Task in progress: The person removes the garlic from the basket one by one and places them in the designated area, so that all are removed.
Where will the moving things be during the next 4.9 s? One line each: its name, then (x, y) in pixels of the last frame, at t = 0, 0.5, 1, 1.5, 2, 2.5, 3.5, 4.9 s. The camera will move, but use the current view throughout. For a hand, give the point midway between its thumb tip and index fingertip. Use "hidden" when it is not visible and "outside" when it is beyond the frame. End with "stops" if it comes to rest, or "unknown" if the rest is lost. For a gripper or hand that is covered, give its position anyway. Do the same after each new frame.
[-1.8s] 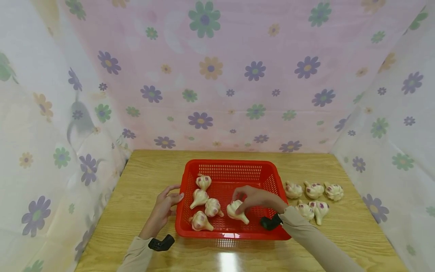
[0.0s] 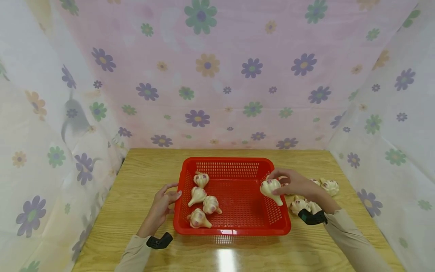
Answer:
white garlic bulb with purple marks: (271, 190) (285, 189) (299, 189) (311, 190) (324, 192) (334, 195) (339, 205) (334, 206)
right hand: (277, 188) (291, 187) (306, 187) (318, 187) (332, 188) (341, 192) (346, 203) (339, 200)

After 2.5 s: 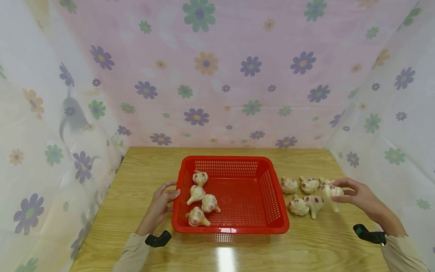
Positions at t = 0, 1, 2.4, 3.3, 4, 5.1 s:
white garlic bulb with purple marks: (333, 194) (338, 204) (333, 205) stops
right hand: (340, 191) (344, 202) (337, 199) (313, 185) (278, 182) (242, 179)

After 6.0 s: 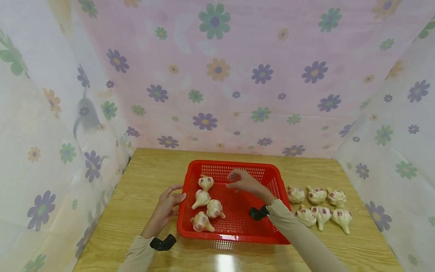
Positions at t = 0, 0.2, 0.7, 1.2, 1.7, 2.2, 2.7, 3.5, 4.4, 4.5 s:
white garlic bulb with purple marks: (206, 183) (206, 183) (206, 183) (206, 183) (205, 183) (204, 186) (204, 186) (220, 184) (238, 182) (241, 181)
right hand: (232, 184) (229, 184) (223, 182) (218, 180) (212, 182) (210, 186) (209, 186) (224, 182) (243, 180) (246, 179)

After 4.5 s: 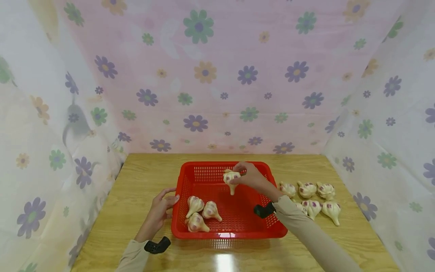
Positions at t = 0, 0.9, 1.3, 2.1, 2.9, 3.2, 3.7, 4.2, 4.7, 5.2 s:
white garlic bulb with purple marks: (232, 179) (259, 175) (269, 175) (291, 175) (309, 177) (315, 178) (325, 180) (336, 183) (340, 183) (344, 183)
right hand: (237, 177) (266, 175) (276, 172) (298, 171) (316, 172) (324, 173) (332, 175) (342, 178) (346, 179) (349, 179)

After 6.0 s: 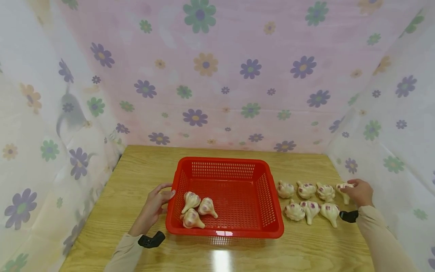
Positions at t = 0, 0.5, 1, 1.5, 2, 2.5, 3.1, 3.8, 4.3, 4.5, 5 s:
right hand: (352, 187) (350, 188) (352, 185) (351, 181) (333, 170) (306, 164) (280, 169) (254, 182) (239, 189) (233, 191) (223, 196)

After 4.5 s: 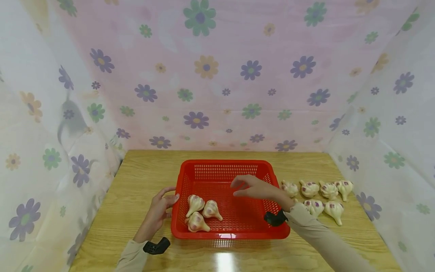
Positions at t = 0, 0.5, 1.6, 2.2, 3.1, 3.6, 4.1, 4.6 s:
white garlic bulb with purple marks: (211, 210) (211, 210) (211, 210) (213, 212) (224, 204) (234, 200) (241, 197) (246, 193)
right hand: (238, 193) (228, 198) (214, 209) (213, 213) (225, 204) (235, 201) (242, 197) (248, 193)

